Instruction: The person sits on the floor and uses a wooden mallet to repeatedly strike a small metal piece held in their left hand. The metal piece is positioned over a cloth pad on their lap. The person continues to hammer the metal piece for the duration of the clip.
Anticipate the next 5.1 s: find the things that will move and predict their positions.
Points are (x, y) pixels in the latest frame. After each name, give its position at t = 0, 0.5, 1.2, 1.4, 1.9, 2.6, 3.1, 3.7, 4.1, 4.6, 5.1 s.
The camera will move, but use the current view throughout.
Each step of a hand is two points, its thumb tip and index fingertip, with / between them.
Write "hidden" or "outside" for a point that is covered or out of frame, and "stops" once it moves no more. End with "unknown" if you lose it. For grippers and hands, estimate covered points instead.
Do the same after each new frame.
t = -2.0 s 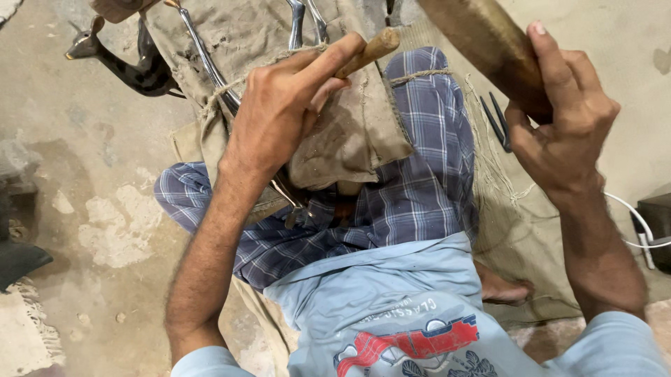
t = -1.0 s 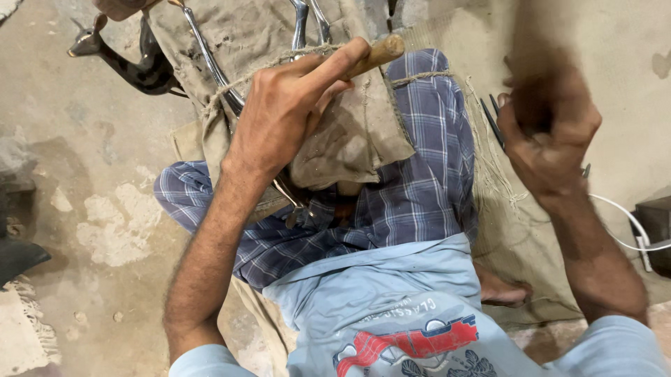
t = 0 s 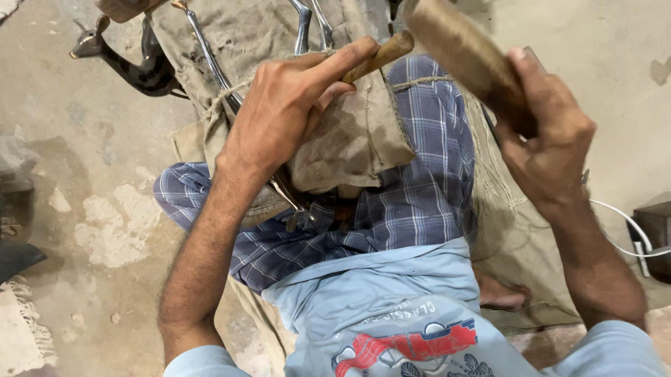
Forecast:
flat wooden mallet: (474, 63) (473, 57) (558, 43) (521, 48) (537, 67) (527, 97) (478, 100) (524, 48) (542, 6) (515, 24) (504, 74)
small wooden-handled chisel: (375, 59) (374, 56) (363, 45) (355, 41) (408, 62) (412, 96) (417, 85) (386, 42) (357, 28) (368, 34) (410, 71)
left hand: (351, 91)/(368, 40) (352, 90)/(366, 37) (351, 85)/(354, 27) (348, 67)/(355, 11) (361, 79)/(401, 50) (361, 103)/(408, 80) (369, 81)/(415, 62) (346, 70)/(374, 37) (343, 77)/(346, 25) (347, 81)/(355, 32) (369, 95)/(403, 54)
right hand: (508, 107)/(530, 66) (503, 111)/(517, 55) (533, 76)/(543, 16) (520, 107)/(544, 48) (448, 154)/(459, 145) (440, 173)/(462, 155) (439, 167)/(459, 147) (474, 106)/(516, 46) (520, 54)/outside (534, 72)/outside (479, 146)/(509, 112)

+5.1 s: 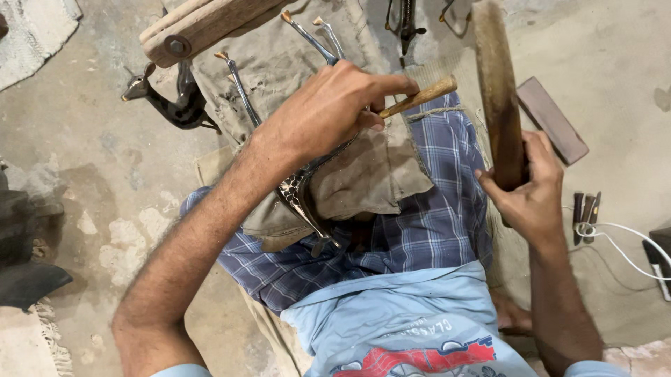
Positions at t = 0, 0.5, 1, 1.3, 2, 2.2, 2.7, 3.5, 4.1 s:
flat wooden mallet: (500, 105) (480, 138) (477, 154) (486, 169) (520, 174) (502, 164) (553, 115) (520, 85) (461, 52)
small wooden-handled chisel: (417, 99) (420, 109) (419, 122) (419, 130) (420, 140) (420, 131) (415, 112) (387, 90) (374, 82)
left hand: (380, 120)/(411, 85) (379, 119)/(416, 91) (378, 124)/(419, 108) (383, 124)/(419, 115) (381, 126)/(414, 120) (377, 122)/(417, 111) (362, 113)/(411, 90) (364, 121)/(381, 75) (360, 118)/(363, 72)
right hand: (480, 169)/(506, 138) (449, 201)/(480, 170) (440, 211)/(465, 190) (440, 217)/(464, 191) (435, 214)/(461, 195) (439, 211)/(462, 195) (466, 178)/(494, 154) (525, 123)/(554, 71) (524, 94)/(530, 37)

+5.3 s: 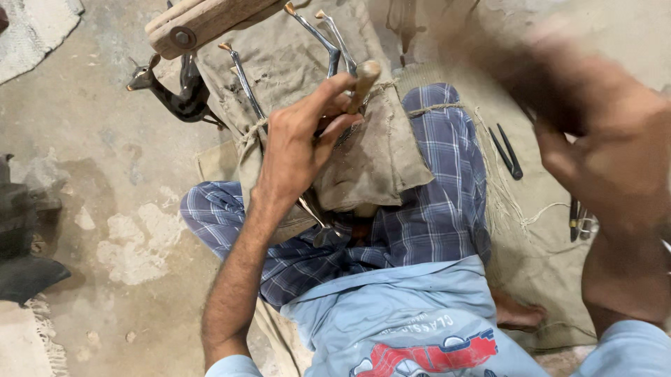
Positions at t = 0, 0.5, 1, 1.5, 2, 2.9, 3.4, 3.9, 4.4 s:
flat wooden mallet: (514, 68) (438, 134) (485, 101) (482, 100) (493, 114) (479, 118) (487, 119) (506, 101) (538, 119)
small wooden-handled chisel: (360, 91) (400, 97) (404, 98) (410, 103) (417, 119) (419, 136) (417, 134) (396, 110) (392, 112)
left hand: (356, 119)/(349, 75) (377, 123)/(396, 79) (376, 123)/(401, 81) (372, 122)/(409, 85) (366, 117)/(419, 99) (378, 125)/(420, 119) (372, 120)/(421, 109) (360, 128)/(395, 91) (360, 132)/(387, 94)
right hand: (545, 105)/(548, 52) (471, 174)/(464, 119) (506, 157)/(523, 114) (488, 155)/(503, 129) (460, 154)/(482, 136) (442, 174)/(466, 157) (446, 172)/(466, 161) (480, 161)/(530, 120) (514, 145)/(529, 104)

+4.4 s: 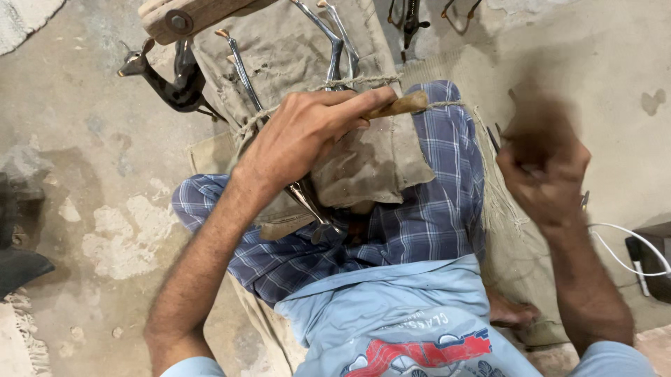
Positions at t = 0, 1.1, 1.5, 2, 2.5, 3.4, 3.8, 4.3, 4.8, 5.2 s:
flat wooden mallet: (539, 117) (422, 105) (432, 99) (545, 92) (487, 115) (572, 114) (483, 128) (483, 142) (500, 171) (470, 148)
small wooden-handled chisel: (393, 108) hidden hidden (383, 99) (402, 111) (413, 117) (415, 122) (416, 135) stops
left hand: (359, 128)/(389, 89) (333, 132)/(320, 117) (338, 128)/(322, 111) (367, 126)/(381, 84) (365, 127)/(400, 87) (358, 130)/(417, 93) (366, 123)/(425, 101) (373, 120)/(426, 110) (381, 127)/(417, 122) (378, 125)/(419, 119)
right hand: (514, 143)/(530, 103) (549, 109)/(516, 68) (550, 102)/(494, 59) (491, 157)/(554, 92) (465, 175)/(501, 139) (456, 190)/(492, 167) (446, 197)/(478, 176) (437, 206)/(454, 190) (432, 210)/(447, 189) (431, 209)/(447, 187)

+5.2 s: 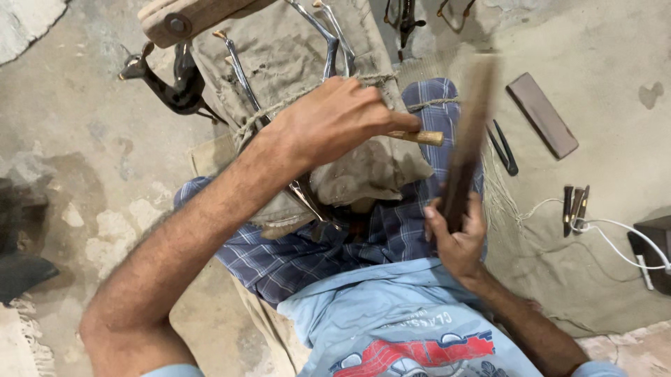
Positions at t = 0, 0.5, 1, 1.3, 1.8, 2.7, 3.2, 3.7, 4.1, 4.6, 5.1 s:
flat wooden mallet: (470, 145) (573, 199) (576, 103) (483, 98) (448, 88) (437, 128) (521, 81) (531, 144) (464, 135) (501, 59) (402, 85)
small wooden-handled chisel: (414, 136) (406, 133) (398, 113) (389, 101) (350, 109) (369, 110) (379, 110) (406, 127) (403, 111) (314, 115) (314, 125)
left hand: (378, 122)/(419, 115) (359, 124)/(418, 110) (349, 138)/(397, 94) (346, 128)/(381, 82) (342, 128)/(339, 94) (332, 141)/(323, 113) (358, 129)/(375, 96) (360, 130)/(409, 107) (361, 129)/(400, 95) (331, 126)/(306, 97) (333, 128)/(316, 112)
right hand: (430, 206)/(447, 184) (456, 190)/(493, 168) (479, 169)/(505, 142) (490, 152)/(514, 113) (539, 99)/(539, 64) (537, 104)/(499, 89) (506, 146)/(549, 87) (470, 183)/(496, 163) (453, 194)/(487, 141) (477, 113)/(523, 47) (506, 65)/(462, 37)

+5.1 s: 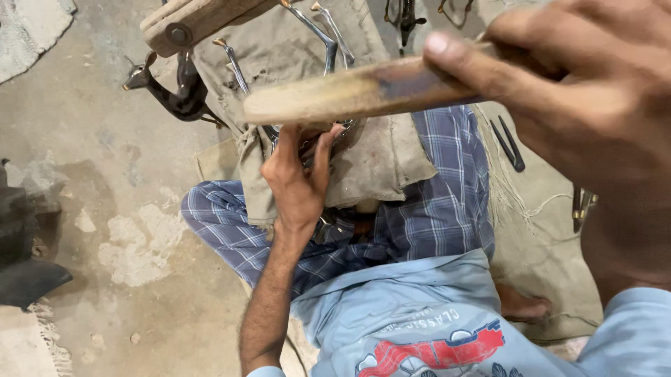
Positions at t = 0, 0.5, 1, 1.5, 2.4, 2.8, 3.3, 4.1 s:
flat wooden mallet: (393, 87) (412, 83) (471, 65) (448, 123) (521, 75) (459, 60) (438, 57) (432, 62)
small wooden-handled chisel: (312, 130) (328, 122) (366, 107) (378, 111) (384, 107) (372, 99) (350, 95) (328, 122)
left hand: (331, 132)/(313, 117) (334, 133)/(318, 113) (351, 134)/(360, 84) (356, 138)/(375, 91) (341, 138)/(376, 90) (345, 134)/(361, 83) (334, 131)/(336, 85) (326, 141)/(316, 114)
right hand: (496, 63)/(448, 39) (520, 74)/(490, 44) (517, 109)/(518, 61) (472, 147)/(462, 105) (479, 135)/(499, 97) (493, 105)/(503, 50) (495, 76)/(486, 36) (509, 70)/(480, 37)

